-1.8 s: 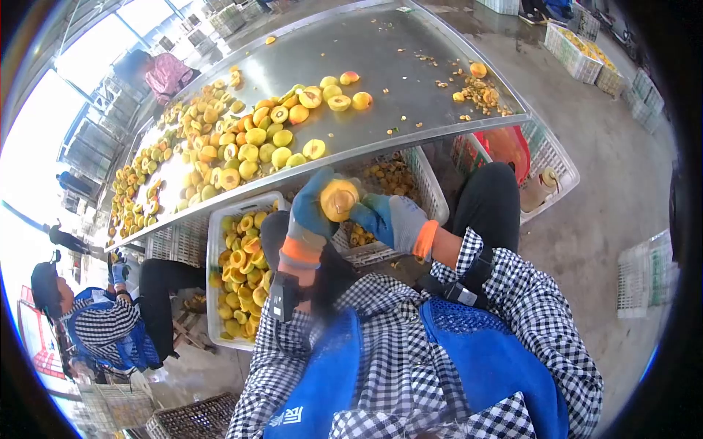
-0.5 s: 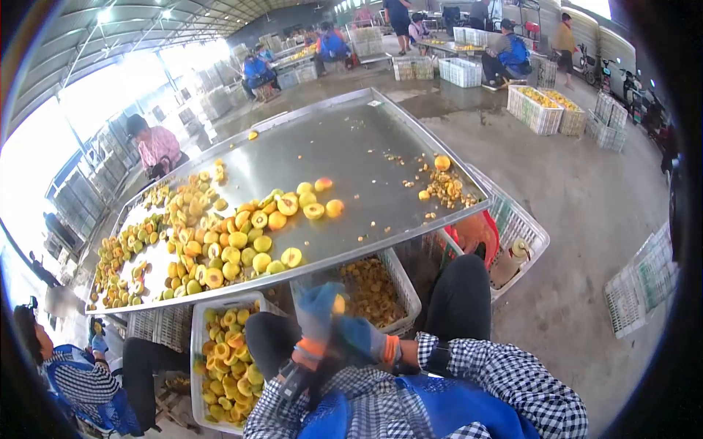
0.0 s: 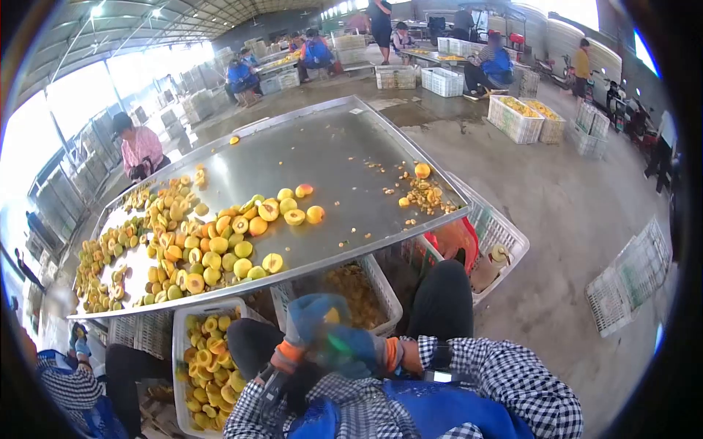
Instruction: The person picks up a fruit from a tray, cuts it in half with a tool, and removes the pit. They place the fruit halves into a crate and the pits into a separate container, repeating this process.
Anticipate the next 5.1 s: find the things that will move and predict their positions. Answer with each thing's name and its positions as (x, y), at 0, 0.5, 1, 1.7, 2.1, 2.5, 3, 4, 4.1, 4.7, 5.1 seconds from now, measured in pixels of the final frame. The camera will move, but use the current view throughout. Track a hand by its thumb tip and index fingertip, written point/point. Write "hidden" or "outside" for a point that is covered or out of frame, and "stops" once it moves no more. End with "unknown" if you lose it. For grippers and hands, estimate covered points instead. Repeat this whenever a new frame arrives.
green-handled pitting tool: (336, 344) (327, 324) (329, 305) (331, 320) (292, 294) (294, 306) hidden hidden hidden (327, 340) (329, 312)
yellow peach half: (331, 316) (324, 299) (282, 292) hidden hidden hidden hidden hidden hidden hidden hidden
greenish-yellow peach half: (256, 273) (256, 273) (256, 273) (260, 277) (264, 280) (279, 302) (291, 306) (317, 331) (319, 329) (320, 316) hidden
left hand: (333, 305)/(339, 307) (321, 286)/(332, 285) (281, 285)/(277, 273) (279, 264)/(270, 257) (264, 274)/(262, 261) (268, 284)/(275, 273) (281, 287)/(286, 278) (319, 316)/(328, 315) (319, 312)/(328, 312) (328, 311)/(333, 304) (221, 300)/(219, 299)
right hand: (329, 335)/(325, 355) (329, 308)/(324, 332) (327, 309)/(322, 320) (332, 329)/(331, 319) (297, 304)/(300, 296) (296, 314)/(304, 309) (307, 313)/(319, 305) (322, 343)/(320, 353) (322, 353)/(317, 352) (318, 330)/(312, 348) (326, 325)/(326, 328)

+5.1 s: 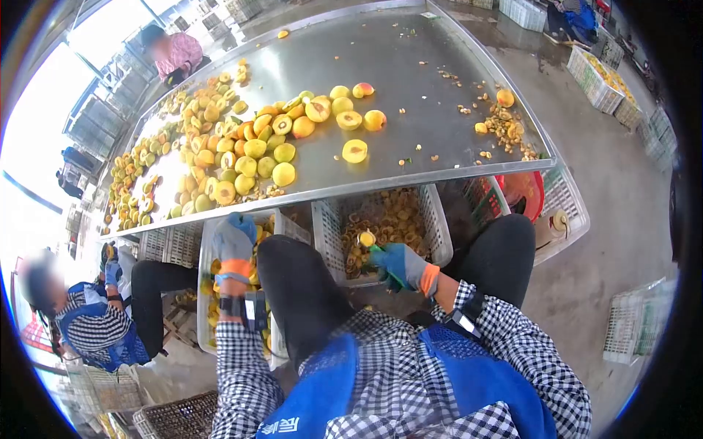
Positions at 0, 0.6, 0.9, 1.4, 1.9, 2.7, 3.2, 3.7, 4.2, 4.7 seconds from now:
green-handled pitting tool: (375, 248) (391, 225) (361, 224) (370, 250) (377, 272) (383, 266) (374, 272) (376, 277) (371, 279) (387, 279)
pale yellow peach half: (355, 151) (352, 158) (342, 215) (346, 241) (372, 242) hidden hidden hidden hidden hidden
left hand: (250, 217)/(249, 216) (363, 158)/(362, 147) (339, 194)/(358, 187) (340, 220)/(358, 221) (374, 217)/(384, 226) (240, 253)/(229, 237) (233, 288)/(226, 277) (246, 335)/(236, 328) (252, 329)/(236, 320) (236, 239)/(221, 229)
right hand: (369, 265)/(368, 265) (391, 236)/(392, 227) (361, 231)/(368, 227) (356, 260)/(352, 265) (380, 257)/(367, 285) (370, 248)/(370, 270) (361, 257)/(361, 274) (361, 261)/(365, 275) (355, 266)/(359, 276) (373, 266)/(372, 274)

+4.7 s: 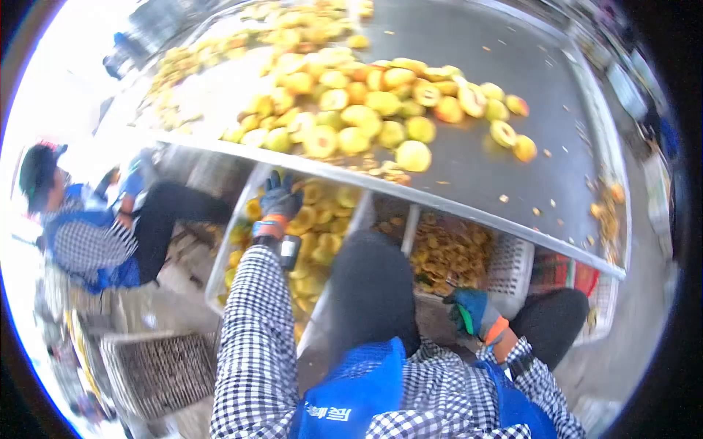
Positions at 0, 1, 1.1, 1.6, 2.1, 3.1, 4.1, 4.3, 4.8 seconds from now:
green-handled pitting tool: (464, 314) (504, 288) (509, 285) (539, 282) (502, 326) (504, 370) (498, 300) (495, 290) (506, 288)
red-blushed peach half: (516, 105) (519, 108) (513, 129) (517, 189) (495, 307) (519, 344) (428, 235) hidden hidden
yellow-orange peach half: (502, 134) (506, 135) (507, 154) (513, 201) stops
orange peach half: (524, 148) (524, 148) (525, 155) (530, 204) stops
yellow peach half: (413, 156) (413, 156) (413, 156) (413, 156) (413, 156) (413, 156) (413, 156) (413, 156) (432, 157)
left hand: (300, 195)/(285, 175) (523, 117)/(519, 108) (520, 138)/(513, 124) (530, 182)/(532, 165) (528, 316)/(526, 290) (552, 332)/(543, 339) (438, 217)/(440, 206) (346, 211)/(336, 192) (445, 150)/(445, 141)
right hand: (457, 295)/(449, 301) (505, 290)/(490, 293) (507, 295)/(494, 294) (535, 299)/(533, 284) (507, 342)/(502, 325) (513, 365)/(488, 364) (490, 311)/(484, 299) (488, 305)/(490, 289) (493, 305)/(496, 290)

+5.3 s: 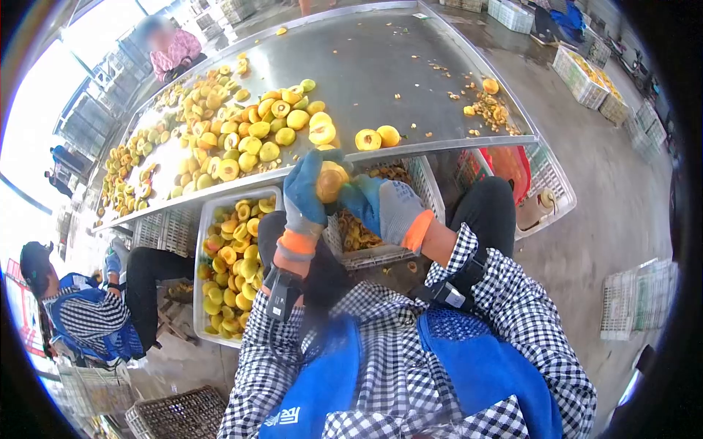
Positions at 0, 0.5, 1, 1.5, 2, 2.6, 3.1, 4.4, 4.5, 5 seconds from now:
green-handled pitting tool: (345, 191) (351, 207) (358, 223) (364, 240) (377, 218) (377, 210) (357, 202) (371, 240) (372, 245) (373, 258)
yellow peach half: (331, 181) (349, 193) (366, 235) (366, 208) hidden hidden hidden hidden hidden hidden
large yellow peach half: (322, 133) (322, 133) (322, 133) (322, 133) (322, 133) (294, 128) (354, 186) (363, 202) (365, 211) (363, 225)
left hand: (336, 169)/(336, 153) (345, 177)/(350, 179) (385, 213)/(387, 215) (364, 184)/(380, 194) (279, 154)/(267, 153) (303, 128)/(290, 117) (347, 179)/(351, 166) (362, 178)/(366, 179) (364, 183)/(366, 180) (369, 205)/(375, 200)
right hand: (346, 195)/(359, 194) (354, 212)/(352, 225) (369, 259)/(357, 242) (372, 229)/(356, 258) (376, 228)/(379, 222) (375, 215)/(372, 214) (360, 208)/(369, 207) (365, 227)/(360, 231) (366, 232)/(359, 236) (370, 239)/(354, 268)

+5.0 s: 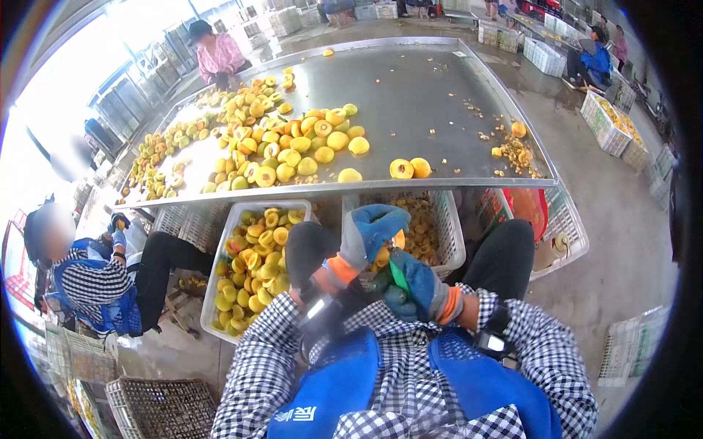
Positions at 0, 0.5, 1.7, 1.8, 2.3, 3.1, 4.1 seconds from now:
green-handled pitting tool: (397, 273) (404, 251) (399, 217) (406, 213) (413, 233) (403, 209) hidden
yellow-orange peach half: (401, 169) (401, 169) (401, 169) (401, 169) (401, 169) (391, 198) (407, 221)
large yellow peach half: (393, 241) (402, 228) (397, 203) (392, 205) hidden hidden hidden
left hand: (399, 225)/(405, 223) (407, 207)/(410, 207) (388, 180)/(402, 191) (386, 184)/(400, 192) (313, 182)/(301, 168) (395, 191)/(396, 174) (411, 206)/(420, 204)
right hand: (397, 256)/(377, 281) (407, 242)/(392, 261) (406, 205)/(403, 222) (412, 201)/(410, 218) (414, 242)/(415, 237) (404, 213)/(408, 214) (404, 240)/(397, 245)

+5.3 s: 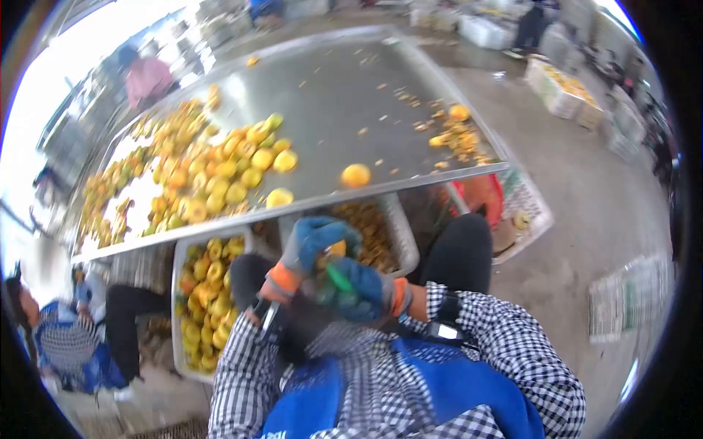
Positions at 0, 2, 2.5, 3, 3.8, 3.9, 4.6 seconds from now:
green-handled pitting tool: (337, 277) hidden hidden hidden (328, 291) (328, 293) (313, 316)
yellow peach half: (279, 199) (292, 249) (292, 262) (308, 265) (319, 259) (318, 260) (308, 285)
left hand: (344, 237)/(352, 241) (282, 240)/(287, 228) (296, 242)/(298, 241) (306, 242)/(316, 250) (315, 235)/(327, 246) (318, 238)/(328, 246) (307, 259)/(321, 267)
right hand: (332, 263)/(320, 285) (302, 278)/(298, 282) (310, 264)/(313, 281) (314, 283)/(308, 287) (321, 297)/(314, 282) (319, 305)/(309, 285) (311, 296)/(297, 330)

